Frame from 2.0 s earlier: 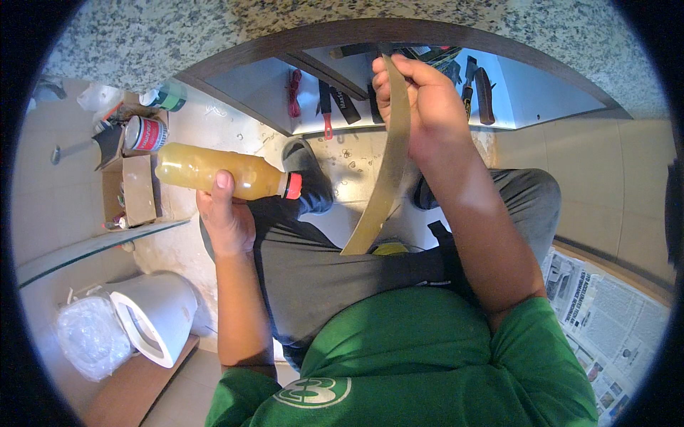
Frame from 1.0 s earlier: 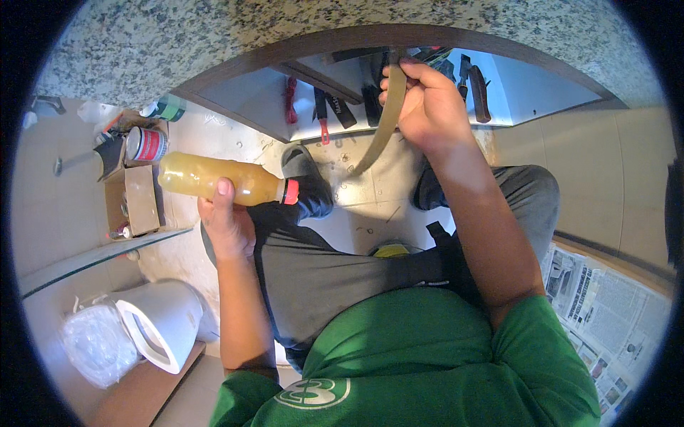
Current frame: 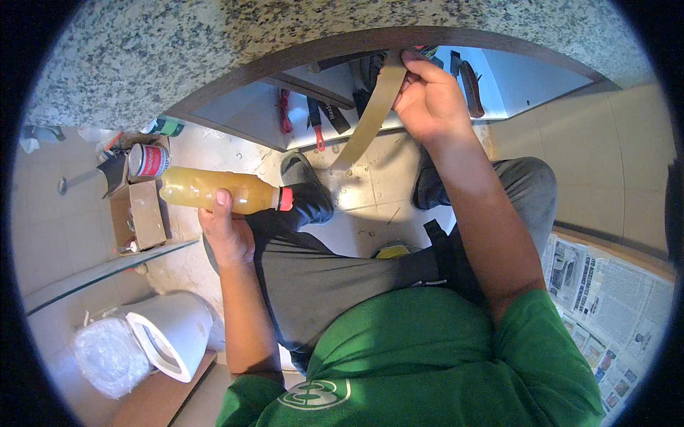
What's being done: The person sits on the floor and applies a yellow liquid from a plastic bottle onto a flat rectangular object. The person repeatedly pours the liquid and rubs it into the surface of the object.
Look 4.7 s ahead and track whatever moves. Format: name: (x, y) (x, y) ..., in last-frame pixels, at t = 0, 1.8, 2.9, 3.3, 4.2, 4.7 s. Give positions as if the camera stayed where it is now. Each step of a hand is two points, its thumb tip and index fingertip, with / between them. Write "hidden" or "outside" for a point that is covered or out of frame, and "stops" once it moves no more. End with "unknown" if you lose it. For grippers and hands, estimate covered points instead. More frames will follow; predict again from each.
flat flexible tan strip: (376, 111) (417, 93) (410, 99) (394, 126) (408, 153) (424, 137)
right hand: (410, 57)/(402, 51) (434, 72)/(436, 65) (422, 89)/(413, 79) (398, 84)/(392, 81) (408, 75)/(396, 79) (416, 57)/(400, 58)

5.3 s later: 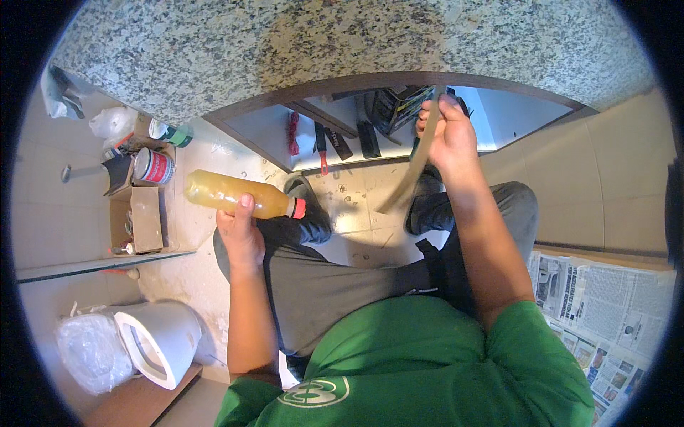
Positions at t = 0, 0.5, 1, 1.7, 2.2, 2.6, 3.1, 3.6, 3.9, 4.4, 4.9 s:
plastic bottle of yellow liquid with red cap: (243, 195) (244, 195) (244, 194) (244, 195) (238, 198) (213, 176) (228, 157) (255, 157) (257, 158) (250, 152) (215, 222)
flat flexible tan strip: (423, 152) (418, 145) (412, 147) (410, 150) (412, 170) (358, 227) (372, 231) (391, 234) (393, 235) (399, 217) (419, 145)
left hand: (244, 196)/(240, 186) (247, 194)/(243, 186) (247, 194)/(244, 186) (248, 194)/(244, 187) (243, 203)/(236, 182) (232, 204)/(210, 145) (208, 171)/(211, 116) (265, 166)/(236, 112) (261, 161)/(235, 112) (255, 159)/(233, 124) (197, 219)/(213, 206)
right hand: (439, 101)/(432, 97) (464, 101)/(452, 94) (452, 101)/(434, 90) (446, 99)/(428, 88) (413, 151)/(404, 152) (369, 234)/(359, 235) (389, 240)/(372, 244) (407, 240)/(385, 245) (408, 242)/(388, 247) (418, 222)/(396, 223) (417, 119)/(404, 115)

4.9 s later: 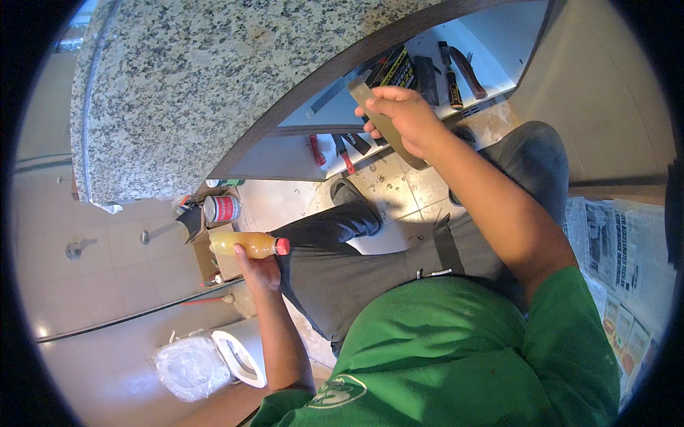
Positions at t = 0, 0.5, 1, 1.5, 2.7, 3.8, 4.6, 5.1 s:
flat flexible tan strip: (386, 126) (380, 115) (379, 117) (376, 118) (379, 116) (393, 108) (427, 109) (427, 98)
left hand: (231, 246)/(246, 233) (242, 241)/(255, 230) (244, 241)/(255, 230) (246, 240)/(257, 230) (252, 238)/(257, 229) (253, 239)/(260, 230) stops
right hand: (368, 103)/(360, 105) (359, 89)/(352, 91) (361, 92)/(352, 96) (355, 91)/(349, 95) (359, 82)/(351, 86) (376, 73)/(368, 77) (411, 69)/(404, 69) (413, 59)/(406, 59)

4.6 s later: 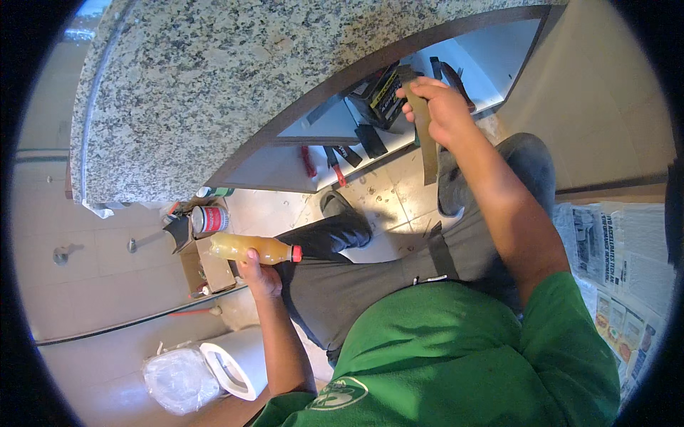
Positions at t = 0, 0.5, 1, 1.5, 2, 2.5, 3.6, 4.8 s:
plastic bottle of yellow liquid with red cap: (254, 249) (254, 251) (255, 252) (251, 251) (231, 255) (289, 271) (340, 227) (361, 150)
flat flexible tan strip: (422, 123) (423, 112) (427, 111) (427, 161) (372, 194) (366, 215) (304, 195) (324, 199)
left hand: (251, 251)/(253, 241) (251, 253)/(252, 242) (252, 254)/(254, 243) (246, 252)/(249, 240) (251, 252)/(229, 231) (306, 262)/(272, 241) (314, 221)/(328, 186) (320, 208)/(343, 211)
right hand: (409, 84)/(402, 83) (412, 74)/(405, 74) (417, 68)/(410, 65) (418, 128)/(409, 130) (361, 180)/(352, 181) (357, 198)/(345, 195) (325, 250)/(309, 183) (414, 185)/(354, 104)

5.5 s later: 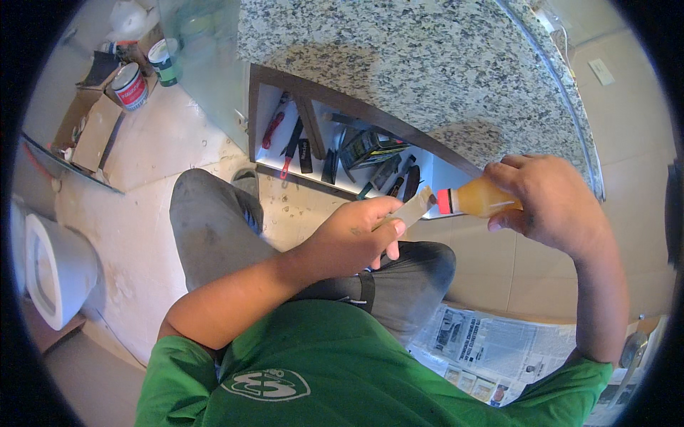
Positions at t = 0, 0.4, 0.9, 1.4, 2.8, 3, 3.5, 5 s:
plastic bottle of yellow liquid with red cap: (486, 197) (488, 200) (488, 201) (490, 201) (475, 200) (465, 194) (433, 227) (379, 237)
flat flexible tan strip: (406, 216) (411, 218) (413, 221) (413, 222) (403, 225) (388, 206) (336, 148) (358, 144)
left hand: (404, 225)/(408, 226) (405, 229)/(411, 233) (406, 232)/(417, 225) (403, 232)/(417, 228) (392, 236)/(410, 227) (374, 218)/(391, 212) (338, 157)/(347, 151) (363, 140)/(373, 139)
right hand: (504, 227)/(500, 182) (506, 222)/(505, 185) (506, 219)/(505, 187) (508, 218)/(505, 184) (492, 220)/(486, 177) (475, 224)/(476, 183) (429, 238)/(440, 211) (379, 238)/(382, 226)

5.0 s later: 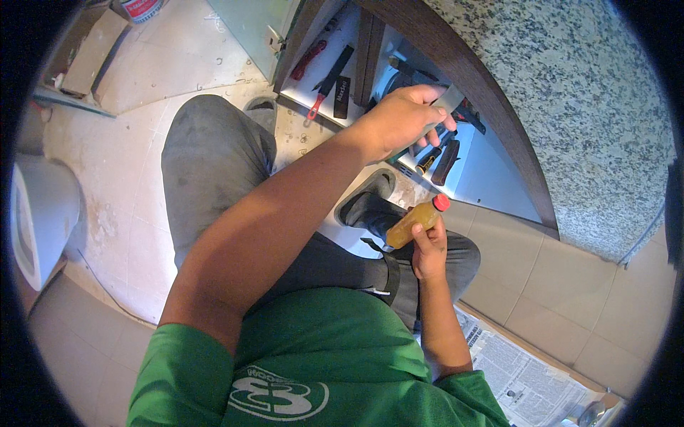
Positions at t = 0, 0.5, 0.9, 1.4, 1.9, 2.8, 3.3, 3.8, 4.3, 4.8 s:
flat flexible tan strip: (436, 115) (419, 126) (415, 122) (413, 129) (402, 122) (400, 130) (415, 137) (431, 147) (444, 152) (416, 99)
left hand: (446, 114)/(454, 114) (433, 117)/(443, 119) (433, 103)/(442, 108) (435, 110)/(443, 118) (425, 91)/(433, 98) (422, 94)/(431, 95) (442, 104)/(447, 109) (458, 117)/(463, 121) (467, 136)/(471, 138) (419, 117)/(420, 101)

